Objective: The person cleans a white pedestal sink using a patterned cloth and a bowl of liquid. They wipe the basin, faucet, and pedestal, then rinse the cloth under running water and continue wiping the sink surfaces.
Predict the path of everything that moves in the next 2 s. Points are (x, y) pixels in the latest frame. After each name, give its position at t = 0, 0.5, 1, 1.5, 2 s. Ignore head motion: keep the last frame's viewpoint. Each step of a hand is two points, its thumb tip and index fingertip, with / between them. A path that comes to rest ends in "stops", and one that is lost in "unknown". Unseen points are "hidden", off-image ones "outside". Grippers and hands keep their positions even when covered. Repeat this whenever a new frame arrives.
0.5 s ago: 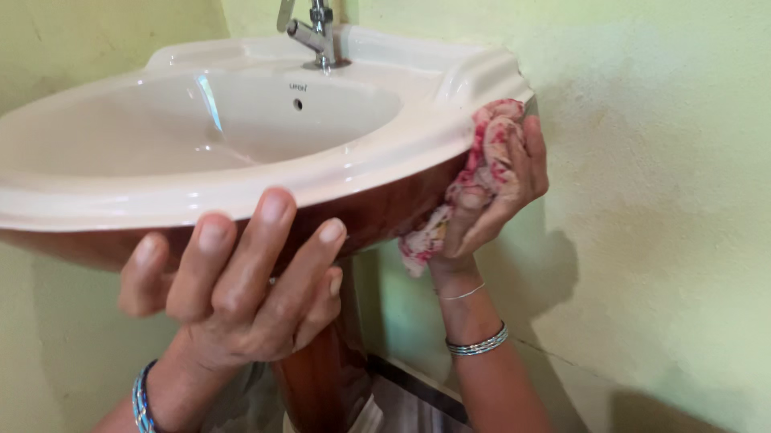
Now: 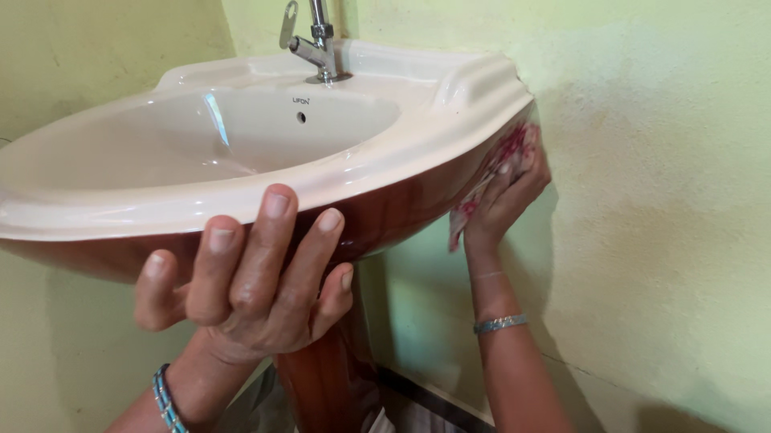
pink and white patterned cloth: (496, 172) (464, 119) (516, 89) (513, 185) (531, 111)
left hand: (346, 273)/(330, 206) (343, 278)/(340, 220) (357, 276)/(345, 223) (343, 282)/(341, 222) (359, 282)/(367, 218)
right hand: (507, 162)/(537, 137) (493, 124)/(473, 118) (527, 85)/(514, 67) (515, 130)/(492, 124) (553, 116)/(542, 80)

